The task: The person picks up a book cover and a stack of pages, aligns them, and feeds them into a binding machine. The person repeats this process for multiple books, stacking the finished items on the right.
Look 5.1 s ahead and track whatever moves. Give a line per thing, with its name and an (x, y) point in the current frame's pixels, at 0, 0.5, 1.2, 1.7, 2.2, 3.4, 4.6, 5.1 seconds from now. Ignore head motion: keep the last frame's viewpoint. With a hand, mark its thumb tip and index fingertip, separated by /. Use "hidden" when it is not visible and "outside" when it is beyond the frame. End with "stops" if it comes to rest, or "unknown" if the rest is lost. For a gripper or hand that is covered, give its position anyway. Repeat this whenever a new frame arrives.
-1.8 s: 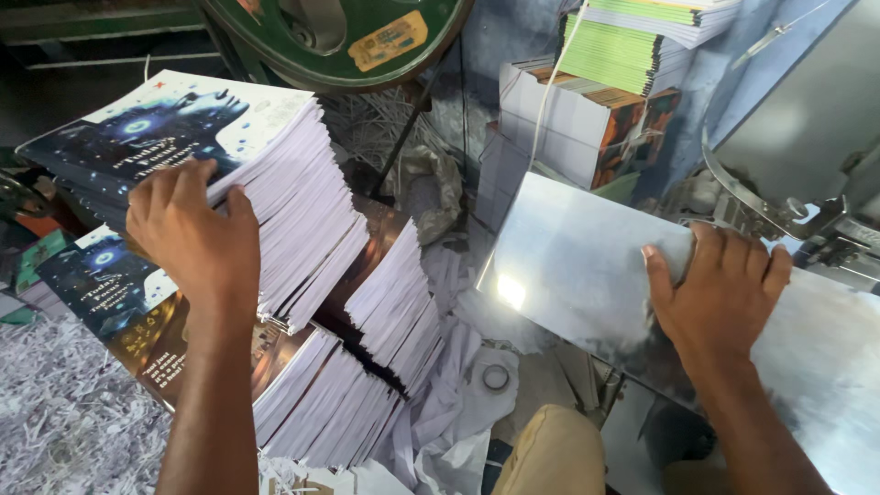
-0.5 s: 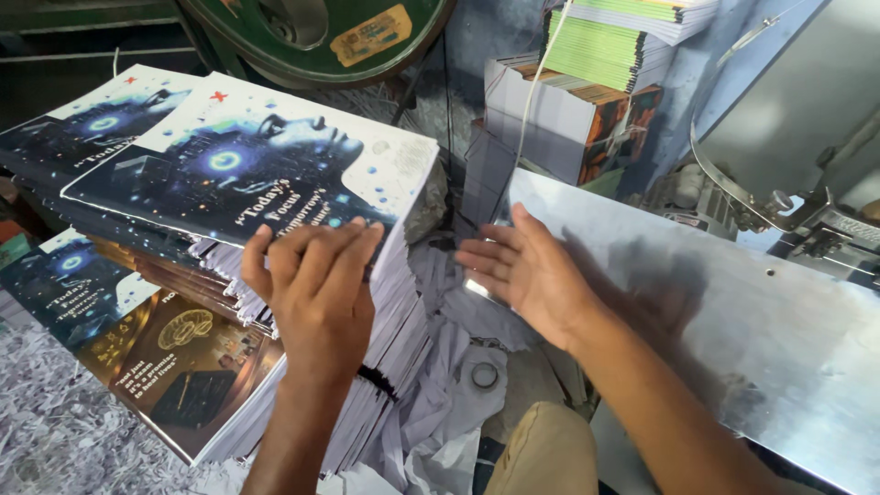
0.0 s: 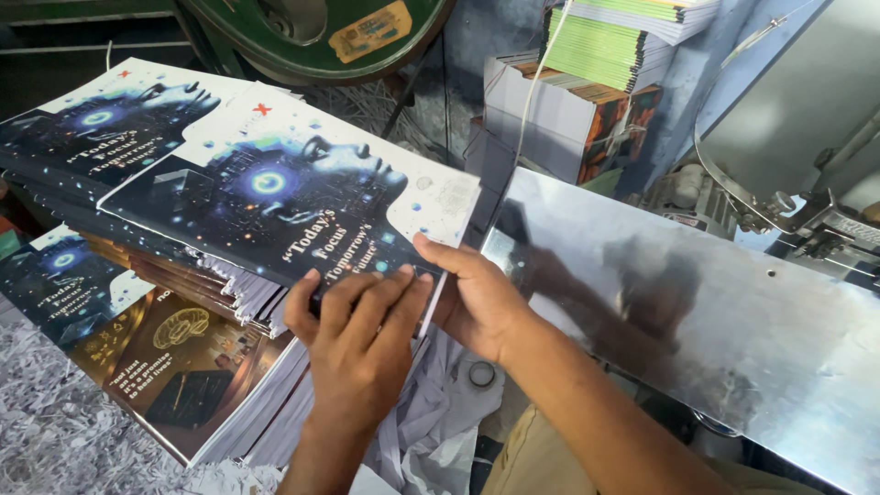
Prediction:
notebook with blue face-print cover: (291, 197) (400, 203) (553, 248) (610, 254) (641, 257) (641, 266) (623, 268) (601, 276)
left hand: (412, 303)/(420, 278) (467, 351)/(493, 306) (532, 242)/(542, 222) (600, 208)/(640, 142) (633, 210)/(671, 178) (631, 219)/(653, 197) (522, 226)/(522, 207) (500, 250)/(508, 216)
right hand: (423, 237)/(404, 239) (497, 257)/(485, 240) (618, 301)/(604, 282) (665, 310)/(649, 292) (696, 318)/(680, 298) (701, 315)/(687, 294) (711, 321)/(692, 300) (700, 321)/(683, 296)

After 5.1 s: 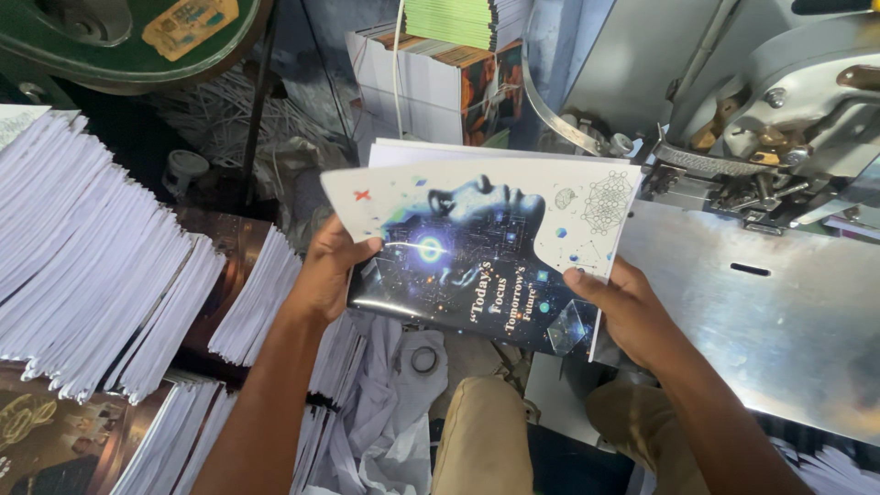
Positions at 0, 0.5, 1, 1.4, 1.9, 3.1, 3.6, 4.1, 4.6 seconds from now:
notebook with blue face-print cover: (481, 250) (443, 247) (404, 234) (368, 194) (328, 160) (419, 231) (456, 251) (493, 261) (537, 276)
left hand: (378, 245)/(380, 208) (345, 251)/(344, 217) (314, 260)/(314, 223) (223, 212)/(265, 199) (104, 219)/(164, 181) (327, 153)/(322, 144) (365, 175)/(349, 153) (401, 182)/(397, 160) (443, 197)/(441, 171)
right hand: (574, 274)/(560, 252) (566, 311)/(560, 231) (518, 327)/(517, 307) (490, 287)/(502, 281) (434, 254)/(419, 224) (528, 203)/(524, 219) (547, 217)/(566, 259) (592, 226)/(619, 254) (643, 235)/(673, 260)

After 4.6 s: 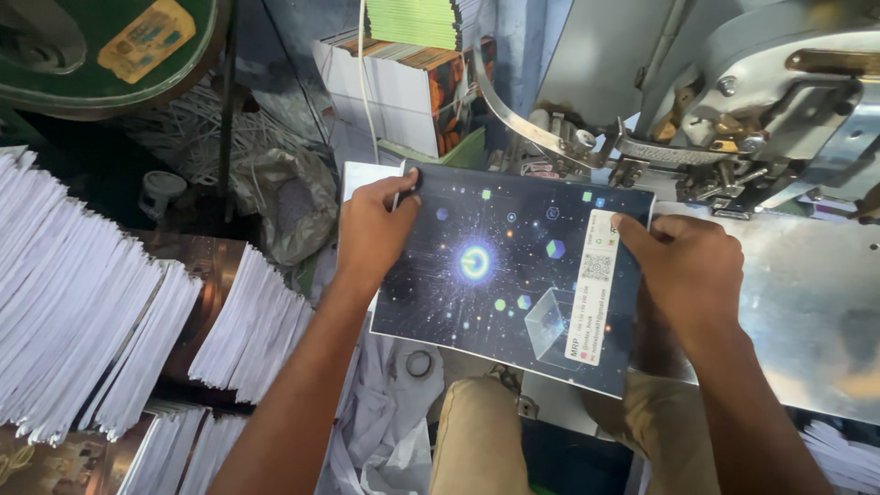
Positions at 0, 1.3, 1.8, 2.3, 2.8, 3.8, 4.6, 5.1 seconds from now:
notebook with blue face-print cover: (516, 272) (606, 291) (617, 288) (627, 292) (625, 295) (664, 303) (701, 310) (712, 313)
left hand: (416, 198)/(413, 172) (498, 222)/(493, 189) (509, 223)/(505, 191) (519, 227)/(514, 195) (520, 228)/(515, 193) (552, 235)/(553, 202) (591, 241)/(592, 207) (601, 245)/(603, 211)
right hand: (618, 225)/(650, 248) (732, 244)/(750, 264) (738, 254)/(793, 213) (748, 258)/(779, 224) (749, 261)/(779, 225) (768, 266)/(780, 222) (749, 268)/(785, 225) (763, 270)/(803, 236)

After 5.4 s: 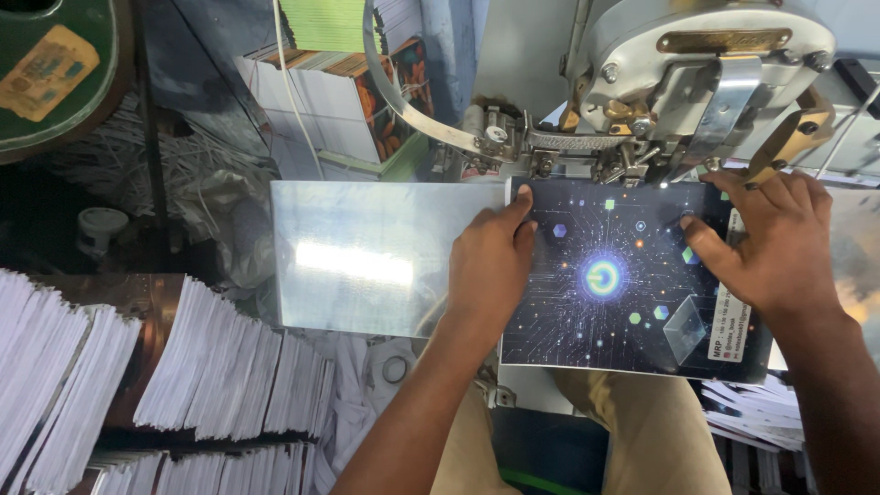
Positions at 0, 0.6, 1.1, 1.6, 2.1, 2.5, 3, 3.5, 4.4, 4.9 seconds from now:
notebook with blue face-print cover: (642, 278) (644, 275) (672, 277) (697, 277) (719, 278) (734, 282) (743, 284) (747, 287) stops
left hand: (530, 224)/(528, 191) (532, 223)/(528, 190) (557, 225)/(552, 193) (581, 228)/(577, 193) (598, 239)/(597, 194) (608, 241)/(609, 199) (615, 241)/(615, 201) (619, 248)/(617, 204) (622, 250)/(620, 203) (626, 252)/(627, 202)
right hand: (687, 229)/(717, 185) (688, 226)/(717, 180) (683, 220)/(706, 173) (633, 224)/(685, 187) (652, 231)/(699, 182) (665, 235)/(702, 181) (675, 237)/(719, 183) (678, 237)/(727, 189) (679, 243)/(717, 184) (757, 260)/(745, 193)

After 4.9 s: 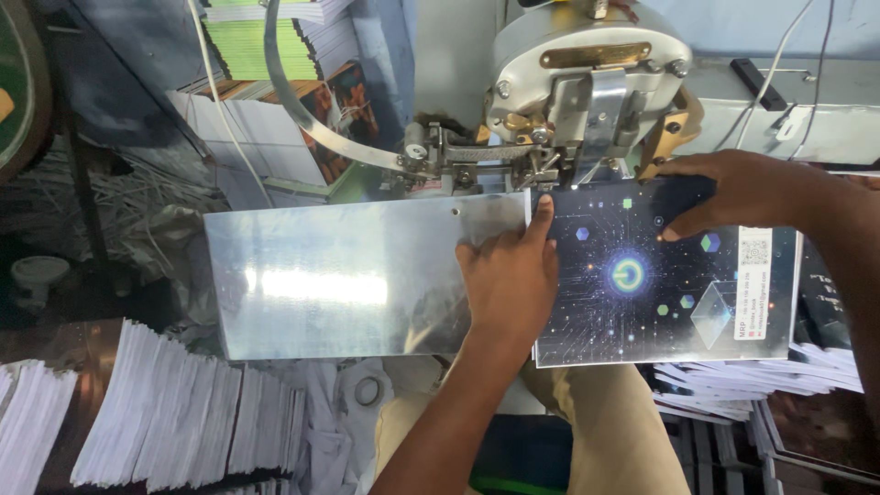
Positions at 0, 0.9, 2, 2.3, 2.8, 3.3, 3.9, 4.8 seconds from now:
notebook with blue face-print cover: (665, 269) (714, 264) (848, 199) outside outside (847, 198) (815, 206) (811, 200)
left hand: (550, 248)/(546, 201) (603, 268)/(603, 205) (668, 286)/(648, 214) (675, 303)/(650, 220) (675, 305)/(651, 228) (679, 301)/(658, 223) (684, 234)/(677, 247) (702, 214)/(697, 254)
right hand: (670, 244)/(658, 183) (722, 227)/(732, 180) outside outside outside (874, 199)/(832, 184) (755, 253)/(745, 204) (739, 272)/(744, 244)

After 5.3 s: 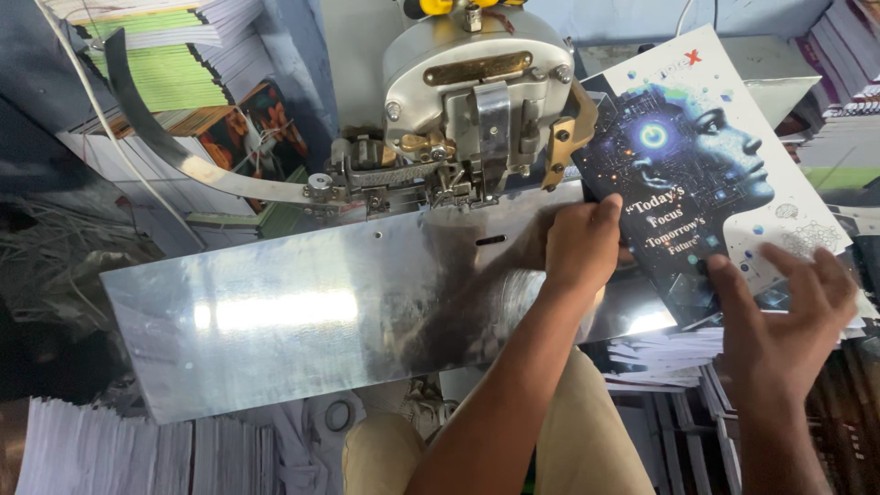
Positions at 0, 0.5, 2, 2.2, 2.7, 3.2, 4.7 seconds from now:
notebook with blue face-print cover: (698, 176) (712, 180) (783, 237) (779, 234) (772, 242) stops
left hand: (615, 196)/(629, 233) (616, 197)/(630, 224) (622, 209)/(630, 222) (623, 209)/(630, 224) (622, 212)/(628, 225) (624, 213)/(631, 226) (612, 215)/(623, 218)
right hand: (714, 272)/(763, 263) (737, 275)/(726, 243) (784, 288)/(782, 276) (775, 284)/(769, 275) (773, 270)/(759, 284) (774, 287)/(800, 328) (632, 185)/(630, 170)

